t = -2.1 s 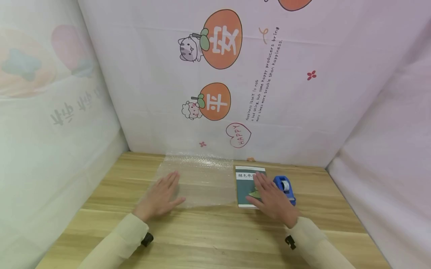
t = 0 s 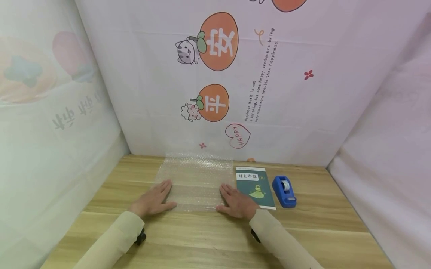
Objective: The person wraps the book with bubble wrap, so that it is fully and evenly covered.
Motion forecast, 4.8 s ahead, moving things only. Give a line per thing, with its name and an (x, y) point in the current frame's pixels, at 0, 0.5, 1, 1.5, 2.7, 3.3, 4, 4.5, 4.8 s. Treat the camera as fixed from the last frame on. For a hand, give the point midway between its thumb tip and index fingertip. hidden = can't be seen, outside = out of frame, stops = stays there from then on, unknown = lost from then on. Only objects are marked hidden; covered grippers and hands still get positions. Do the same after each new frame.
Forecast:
clear bubble wrap sheet: (196, 185) (196, 184) (196, 184) (200, 185) (198, 188) (197, 191) stops
left hand: (177, 193) (179, 194) (183, 195) (188, 196) (183, 192) (179, 185) (178, 189) (176, 191) (176, 192)

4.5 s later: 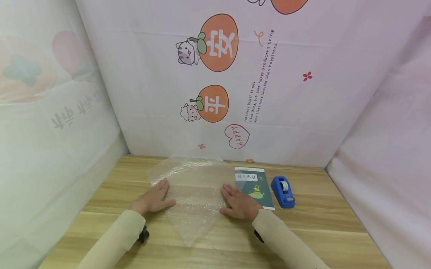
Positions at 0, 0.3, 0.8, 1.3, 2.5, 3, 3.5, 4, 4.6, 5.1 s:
left hand: (176, 192) (175, 192) (176, 193) (177, 193) (186, 184) (214, 181) (232, 185) (239, 194) (242, 196) (243, 197)
right hand: (225, 199) (225, 198) (222, 200) (221, 201) (232, 190) (252, 182) (266, 188) (272, 192) (273, 193) (272, 196)

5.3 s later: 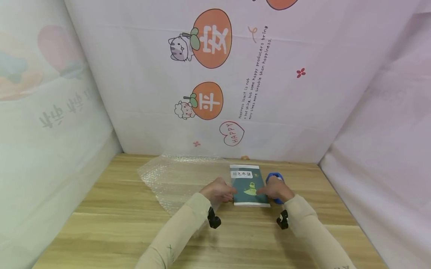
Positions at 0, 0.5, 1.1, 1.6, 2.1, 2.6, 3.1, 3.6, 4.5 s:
green paperback book: (249, 185) (249, 186) (249, 187) (249, 186) (249, 185) (250, 184) (255, 181) (257, 176) (228, 169)
left hand: (239, 194) (240, 196) (241, 196) (239, 194) (239, 195) (240, 194) (244, 193) (245, 188) (219, 183)
right hand: (266, 194) (267, 193) (267, 195) (268, 195) (270, 193) (270, 189) (274, 187) (276, 184) (246, 176)

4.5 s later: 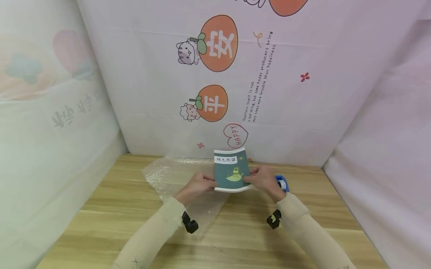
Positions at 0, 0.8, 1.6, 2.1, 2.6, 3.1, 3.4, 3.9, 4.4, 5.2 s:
clear bubble wrap sheet: (195, 191) (195, 191) (195, 191) (195, 191) (195, 191) (195, 191) (195, 191) (195, 191) (194, 200) (203, 201)
green paperback book: (232, 170) (202, 171) (196, 177) (196, 178) (195, 179) (195, 179) (195, 179) (195, 180) (195, 180) (203, 182)
left hand: (222, 184) (191, 185) (184, 189) (185, 190) (185, 191) (182, 192) (182, 192) (184, 192) (184, 198) (192, 199)
right hand: (250, 177) (220, 178) (213, 183) (213, 185) (213, 185) (213, 187) (215, 185) (217, 188) (219, 194) (227, 198)

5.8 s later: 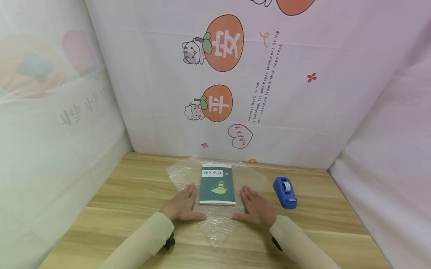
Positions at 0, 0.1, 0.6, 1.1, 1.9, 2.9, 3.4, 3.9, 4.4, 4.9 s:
right hand: (241, 203) (243, 203) (250, 204) (268, 194) (280, 191) (266, 180) (259, 176) (248, 175) (239, 176) (231, 181)

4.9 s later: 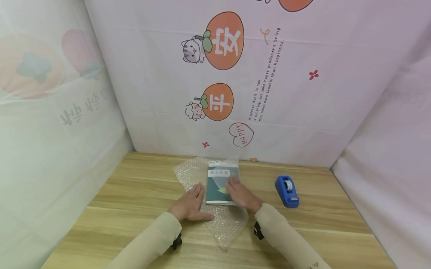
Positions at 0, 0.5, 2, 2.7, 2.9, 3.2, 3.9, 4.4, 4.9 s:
right hand: (233, 180) (230, 187) (230, 188) (230, 189) (231, 193) (233, 199) unknown

